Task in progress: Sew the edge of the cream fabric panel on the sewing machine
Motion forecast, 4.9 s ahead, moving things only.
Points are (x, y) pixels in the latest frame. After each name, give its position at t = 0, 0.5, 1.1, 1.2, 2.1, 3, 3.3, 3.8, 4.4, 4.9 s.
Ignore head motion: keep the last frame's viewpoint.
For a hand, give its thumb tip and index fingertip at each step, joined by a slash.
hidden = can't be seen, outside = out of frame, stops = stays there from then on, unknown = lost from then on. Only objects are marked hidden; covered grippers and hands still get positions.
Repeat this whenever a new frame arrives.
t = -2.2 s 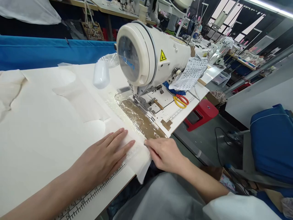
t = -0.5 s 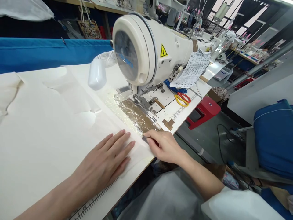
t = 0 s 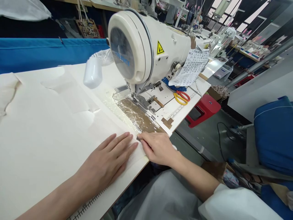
cream fabric panel with lace edge: (110, 118) (110, 119) (112, 120) (112, 120) (103, 116) (105, 118) stops
small gray metal tool: (139, 138) (143, 140) (142, 141) (142, 141) (134, 134) (141, 138) (141, 139) (138, 139) stops
left hand: (129, 158)/(137, 145) (128, 160)/(138, 146) (132, 159)/(139, 145) (131, 159)/(138, 145) (125, 154)/(132, 139) (127, 156)/(135, 142) (130, 159)/(138, 144) (129, 155)/(135, 141) (130, 157)/(136, 143) (126, 153)/(132, 139)
right hand: (141, 140)/(137, 140) (147, 141)/(142, 140) (145, 143)/(140, 142) (146, 143)/(140, 143) (138, 136)/(133, 135) (145, 141)/(141, 139) (144, 142)/(140, 141) (143, 142)/(139, 142) (142, 142)/(137, 142) (140, 140)/(136, 138)

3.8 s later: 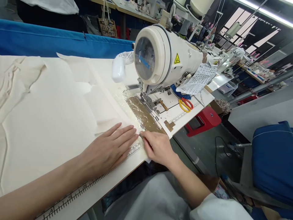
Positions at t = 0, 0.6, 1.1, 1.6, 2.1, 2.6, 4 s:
small gray metal tool: (141, 135) (139, 134) (139, 134) (138, 132) (148, 139) (141, 134) (137, 133)
right hand: (145, 139)/(141, 138) (144, 138)/(139, 138) (143, 136)/(139, 135) (141, 134)/(137, 134) (151, 140)/(147, 141) (145, 135)/(140, 134) (141, 135)/(136, 135)

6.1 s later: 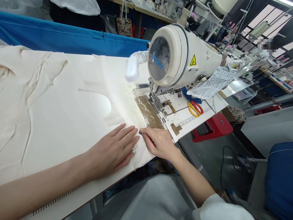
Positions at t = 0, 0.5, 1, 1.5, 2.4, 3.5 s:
cream fabric panel with lace edge: (126, 113) (128, 115) (126, 114) (128, 115) (129, 115) (137, 126)
small gray metal tool: (141, 133) (149, 137) (141, 131) (146, 136) (155, 125) hidden
left hand: (136, 151)/(139, 138) (135, 151)/(140, 139) (133, 149)/(136, 137) (134, 148)/(137, 137) (129, 148)/(140, 138) (141, 110)/(125, 112)
right hand: (144, 134)/(139, 132) (152, 139)/(147, 140) (144, 132)/(140, 131) (149, 137)/(145, 139) (157, 126)/(153, 126) (139, 115)/(135, 114)

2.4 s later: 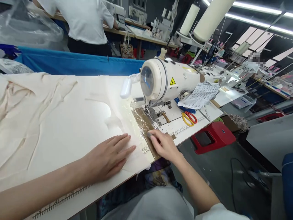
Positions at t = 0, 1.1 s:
cream fabric panel with lace edge: (126, 125) (132, 135)
left hand: (124, 156)/(135, 147) (134, 120)/(122, 122)
right hand: (151, 135)/(147, 135) (134, 125)/(131, 124)

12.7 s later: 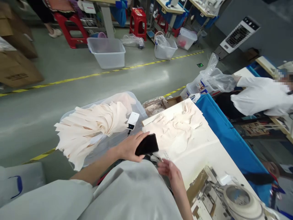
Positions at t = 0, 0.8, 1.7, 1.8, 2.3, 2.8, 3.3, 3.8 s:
black smartphone: (147, 145) (158, 153) (160, 139) (157, 139) (153, 138) (152, 139) (150, 140) (149, 140)
left hand: (141, 154)/(149, 133) (148, 148)/(157, 138) (142, 124)/(158, 126) (147, 125)/(162, 128) (145, 121)/(158, 123) (145, 122)/(157, 124) (144, 125)/(157, 126) (143, 126)/(155, 128)
right hand: (170, 158)/(161, 157) (163, 160)/(160, 153) (167, 154)/(162, 151) (164, 153)/(159, 150) (157, 154)/(153, 148) (155, 155)/(150, 149) (155, 156)/(148, 152) (153, 155)/(145, 151)

